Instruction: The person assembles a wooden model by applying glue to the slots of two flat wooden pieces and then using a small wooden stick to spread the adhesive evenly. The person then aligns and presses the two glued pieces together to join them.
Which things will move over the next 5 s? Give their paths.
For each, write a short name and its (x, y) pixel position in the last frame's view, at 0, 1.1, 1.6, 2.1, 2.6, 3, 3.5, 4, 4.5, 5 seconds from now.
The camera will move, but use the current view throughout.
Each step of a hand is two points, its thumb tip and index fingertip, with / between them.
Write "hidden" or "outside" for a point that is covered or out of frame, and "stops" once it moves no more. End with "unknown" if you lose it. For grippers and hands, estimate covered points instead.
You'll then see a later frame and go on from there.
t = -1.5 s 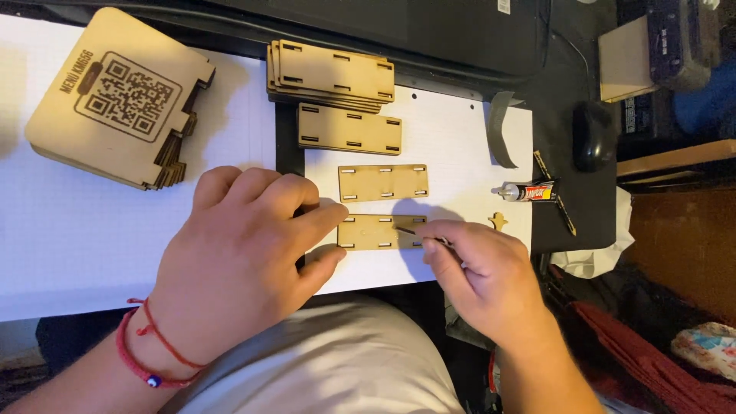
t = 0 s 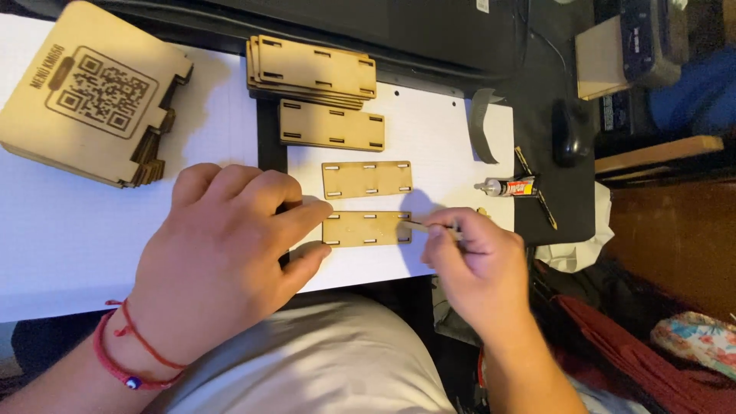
small wooden stick: (430, 229) (435, 225) (435, 235) (427, 237) (427, 237) (435, 232) (408, 229) (399, 229) (377, 231) (365, 229)
right hand: (439, 230)/(425, 227) (439, 230)/(428, 226) (448, 245)/(433, 241) (439, 248)/(426, 240) (435, 246)/(421, 237) (446, 231)/(440, 225) (417, 226)/(414, 227) (409, 227)/(402, 229) (386, 226)/(379, 232) (373, 225)/(365, 230)

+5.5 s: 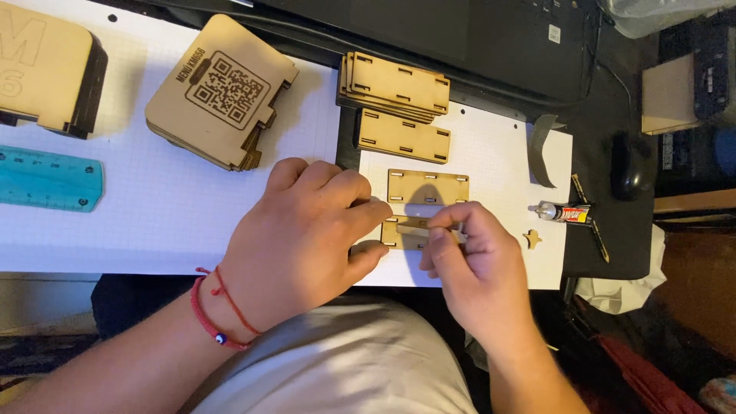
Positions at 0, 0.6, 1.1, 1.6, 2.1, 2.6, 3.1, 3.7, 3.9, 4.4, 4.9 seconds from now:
small wooden stick: (431, 233) (431, 223) (442, 239) (435, 222) (467, 230) (481, 234) (479, 245) (476, 247) (483, 244) (493, 244) (442, 242)
right hand: (439, 231)/(433, 234) (444, 221)/(434, 223) (450, 239)/(443, 248) (444, 225)/(438, 226) (478, 230)/(467, 234) (492, 234)/(482, 238) (487, 245)/(479, 250) (487, 244)/(480, 248) (496, 240)/(486, 243) (503, 241)/(496, 245) (453, 240)/(444, 244)

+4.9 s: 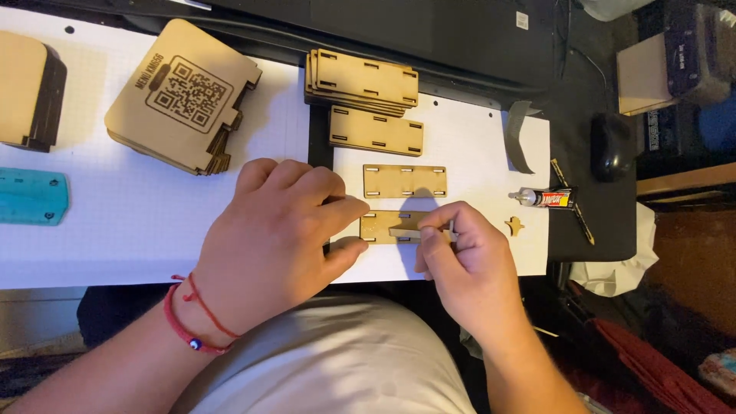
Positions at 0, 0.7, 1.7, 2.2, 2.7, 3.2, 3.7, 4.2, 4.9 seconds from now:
small wooden stick: (422, 235) (417, 242) (394, 246) (399, 237) (408, 237) (497, 234) (465, 215) (453, 237) (452, 260)
flat slotted wooden piece: (401, 227) (400, 227) (398, 226) (402, 218) (402, 217) (403, 216) (403, 207) (407, 210) (415, 245)
left hand: (365, 242)/(354, 220) (361, 244)/(356, 218) (332, 245)/(358, 219) (343, 236)/(353, 220) (352, 243)/(358, 219) (367, 258)/(354, 214) (376, 236)/(356, 213) (377, 228)/(364, 205) (375, 254)/(377, 221)
right hand: (432, 232)/(424, 236) (426, 239)/(419, 243) (404, 242)/(400, 252) (409, 234)/(403, 241) (418, 233)/(412, 239) (507, 237)/(500, 235) (480, 238)/(466, 225) (471, 266)/(469, 242) (459, 274)/(453, 254)

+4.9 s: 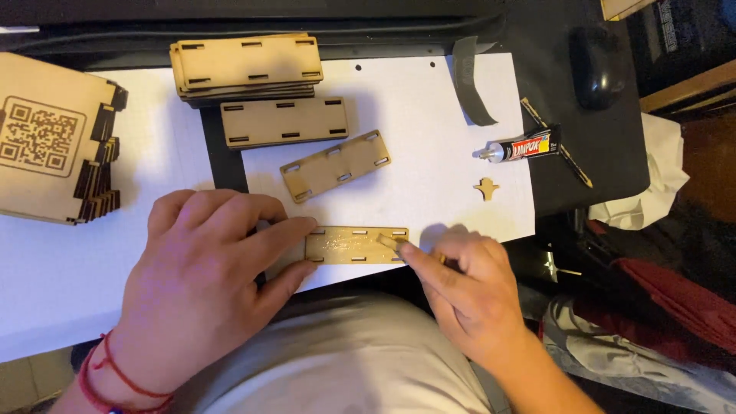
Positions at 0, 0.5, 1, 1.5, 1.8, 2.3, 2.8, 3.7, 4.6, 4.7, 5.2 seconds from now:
small wooden stick: (409, 251) (402, 233) (423, 232) (445, 233) (431, 233) (403, 240) (401, 263) (424, 271) (429, 254) (428, 248) (417, 232)
left hand: (313, 265)/(306, 229) (316, 264)/(307, 229) (312, 264)/(305, 234) (312, 264)/(305, 235) (313, 265)/(306, 230) (312, 265)/(305, 233) (312, 267)/(302, 235) (312, 265)/(305, 235) (318, 271)/(297, 247) (322, 271)/(298, 247) (330, 268)/(297, 256)
right hand: (423, 263)/(406, 246) (427, 243)/(399, 234) (435, 241)/(416, 230) (474, 239)/(438, 236) (446, 243)/(421, 232) (424, 239)/(394, 242) (415, 269)/(392, 263) (435, 274)/(416, 270) (442, 274)/(440, 259) (434, 265)/(440, 252) (426, 247)/(425, 231)

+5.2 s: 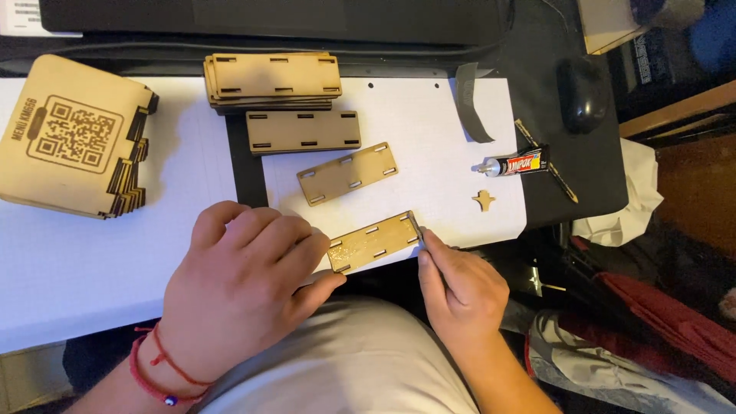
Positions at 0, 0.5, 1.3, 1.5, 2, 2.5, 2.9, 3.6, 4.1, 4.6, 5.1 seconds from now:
small wooden stick: (421, 237) (430, 238) (395, 238) (390, 239) (398, 246) (380, 247) (357, 256) (334, 265) (356, 265) (359, 259) (342, 271)
flat slotted wooden piece: (373, 243) (372, 244) (369, 243) (365, 244) (361, 245) (362, 246) (363, 246) (359, 249) (359, 249) (362, 250) (367, 248)
left hand: (343, 266)/(313, 253) (346, 278)/(313, 254) (339, 273)/(312, 255) (337, 276)/(305, 258) (335, 275)/(299, 265) (334, 274)/(302, 261) (333, 275)/(299, 262) (274, 283)/(315, 225) (299, 281)/(316, 234) (335, 284)/(329, 208) (339, 277)/(325, 194)
right hand: (429, 251)/(428, 235) (437, 257)/(439, 233) (400, 271)/(403, 239) (397, 271)/(400, 242) (403, 268)/(418, 260) (381, 271)/(390, 277) (355, 280)/(364, 285) (330, 293)/(343, 293) (368, 286)/(380, 295) (373, 281)/(381, 282) (350, 294)/(362, 297)

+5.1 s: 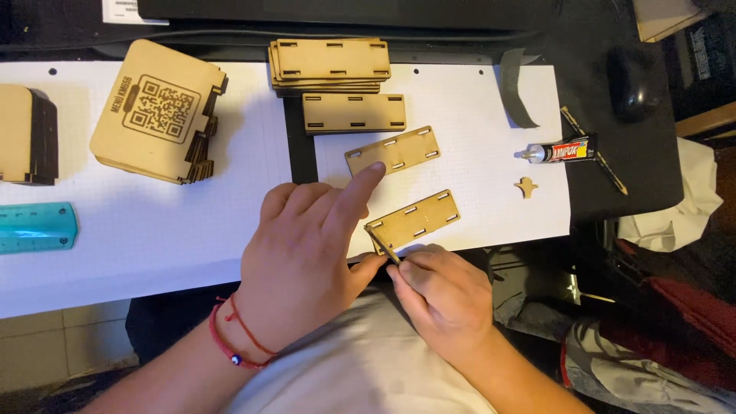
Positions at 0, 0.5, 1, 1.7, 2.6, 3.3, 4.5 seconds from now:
small wooden stick: (385, 247) (396, 240) (451, 244) (452, 220) (419, 202) (405, 192) (412, 243)
flat slotted wooden piece: (413, 222) (430, 223) (429, 225) (427, 229) (422, 226) (419, 227) (426, 204)
left hand: (382, 254)/(375, 169) (379, 255)/(384, 163) (383, 246)/(403, 157) (373, 245)/(399, 151) (372, 242)/(394, 154) (375, 243)/(388, 146) (386, 236)/(402, 165)
right hand: (392, 270)/(404, 272) (390, 269)/(410, 262) (451, 281)/(466, 271) (483, 224)/(461, 208) (434, 183)/(418, 186) (429, 173)/(407, 178) (416, 278)/(421, 249)

